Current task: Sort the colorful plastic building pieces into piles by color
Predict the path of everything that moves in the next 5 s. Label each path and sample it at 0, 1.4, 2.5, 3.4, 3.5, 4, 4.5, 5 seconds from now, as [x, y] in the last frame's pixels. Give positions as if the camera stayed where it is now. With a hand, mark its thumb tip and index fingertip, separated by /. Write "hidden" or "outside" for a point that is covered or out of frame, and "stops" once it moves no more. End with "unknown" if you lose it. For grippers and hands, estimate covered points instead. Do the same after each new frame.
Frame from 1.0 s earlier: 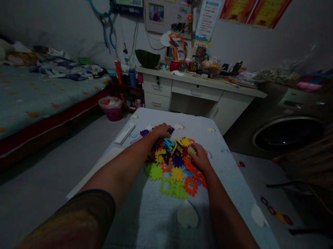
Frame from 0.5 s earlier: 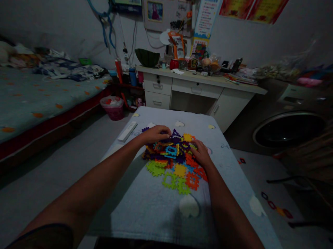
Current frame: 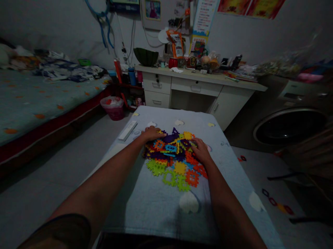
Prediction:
pile of colorful plastic building pieces: [174, 157] [172, 158] [171, 156] [167, 145] stops
left hand: [165, 136]/[161, 131] [167, 178]/[166, 147] [165, 189]/[163, 150] [165, 160]/[163, 143] [163, 155]/[159, 139] [158, 143]/[151, 133] [158, 167]/[152, 139] [158, 171]/[157, 145]

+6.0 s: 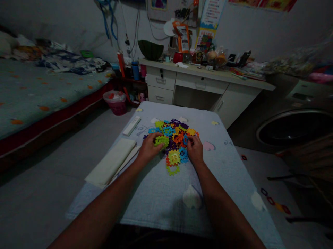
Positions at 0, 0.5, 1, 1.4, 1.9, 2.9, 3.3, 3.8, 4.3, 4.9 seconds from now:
pile of colorful plastic building pieces: [171, 142] [171, 142] [172, 143] [172, 143] [169, 144] [171, 149] [171, 149] [171, 146] [169, 143] [170, 142]
left hand: [163, 144]/[162, 135] [155, 129]/[153, 122] [167, 141]/[161, 130] [158, 130]/[157, 128] [155, 128]/[156, 128] [159, 130]/[159, 131] [158, 129]/[159, 129] [157, 129]/[158, 129] [157, 129]/[158, 129] [159, 131]/[158, 130]
right hand: [189, 141]/[186, 139] [189, 141]/[186, 139] [188, 140]/[185, 139] [191, 137]/[187, 137] [166, 120]/[168, 120] [190, 130]/[188, 129] [176, 128]/[174, 122] [166, 185]/[161, 161] [164, 143]/[163, 135] [182, 157]/[187, 137]

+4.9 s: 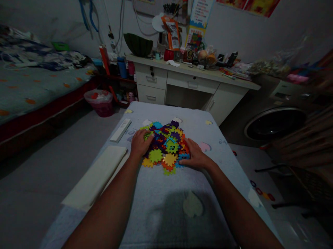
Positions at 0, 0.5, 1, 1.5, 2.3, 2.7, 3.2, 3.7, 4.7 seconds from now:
yellow plastic building piece: hidden hidden [178, 130] [180, 128] [201, 122] [201, 122] [200, 121] stops
left hand: [153, 135]/[151, 134] [152, 133]/[152, 133] [146, 133]/[149, 132] [151, 135]/[150, 132] [146, 133]/[150, 133] stops
right hand: [179, 161]/[183, 139] [174, 138]/[173, 134] [183, 128]/[181, 128] [184, 129]/[183, 128] [203, 125]/[201, 124] [200, 126]/[199, 124] [199, 126]/[197, 124] [199, 123]/[197, 121] [176, 127]/[174, 123]

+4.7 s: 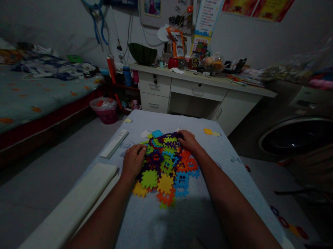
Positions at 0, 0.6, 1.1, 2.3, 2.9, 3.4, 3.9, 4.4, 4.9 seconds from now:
pile of colorful plastic building pieces: [165, 164] [165, 164] [165, 164] [165, 164] [165, 164] [165, 164] [165, 164] [163, 167] [163, 171]
purple square building piece: [178, 135] [181, 128] stops
purple square building piece: [184, 142] [184, 142] [184, 142] [184, 142] [189, 127] [187, 129] stops
right hand: [179, 140]/[176, 135] [186, 125]/[183, 126] [184, 133]/[180, 131] [189, 143]/[188, 140] [193, 128]/[191, 126] [191, 130]/[188, 128] [174, 130]/[170, 127] [160, 140]/[157, 140] [163, 144]/[158, 143]

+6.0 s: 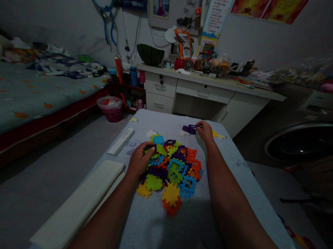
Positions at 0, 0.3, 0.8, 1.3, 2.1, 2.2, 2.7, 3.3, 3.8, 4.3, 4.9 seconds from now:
purple open frame building piece: [170, 142] [170, 142] [170, 142] [168, 142] [169, 140] [172, 134] [182, 129] stops
purple triangular building piece: hidden hidden hidden hidden hidden hidden hidden hidden [177, 144] [178, 145] [199, 125]
right hand: [198, 128]/[195, 126] [192, 132]/[189, 131] [175, 140]/[174, 139] [173, 142]/[170, 139] [172, 141]/[174, 137] [176, 135]/[178, 132] [185, 131]/[184, 129] [178, 142]/[178, 140] [174, 139]/[173, 138] [184, 146]/[183, 145] [203, 129]/[201, 128]

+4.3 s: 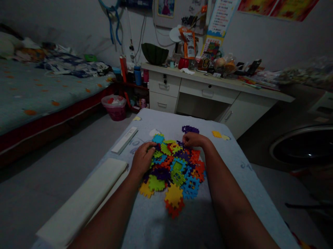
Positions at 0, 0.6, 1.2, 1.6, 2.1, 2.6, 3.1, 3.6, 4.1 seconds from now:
purple triangular building piece: [181, 145] [202, 125] [198, 132] stops
purple cutout building piece: [187, 151] [187, 151] [187, 151] [187, 149] [189, 146] [188, 130] [183, 129] stops
right hand: [187, 146]/[186, 145] [206, 129]/[205, 128] [199, 133]/[197, 134] [186, 148]/[186, 148] [190, 143]/[190, 141] [191, 128]/[190, 126] [187, 133]/[182, 129] [185, 134]/[181, 132] [179, 143]/[176, 142]

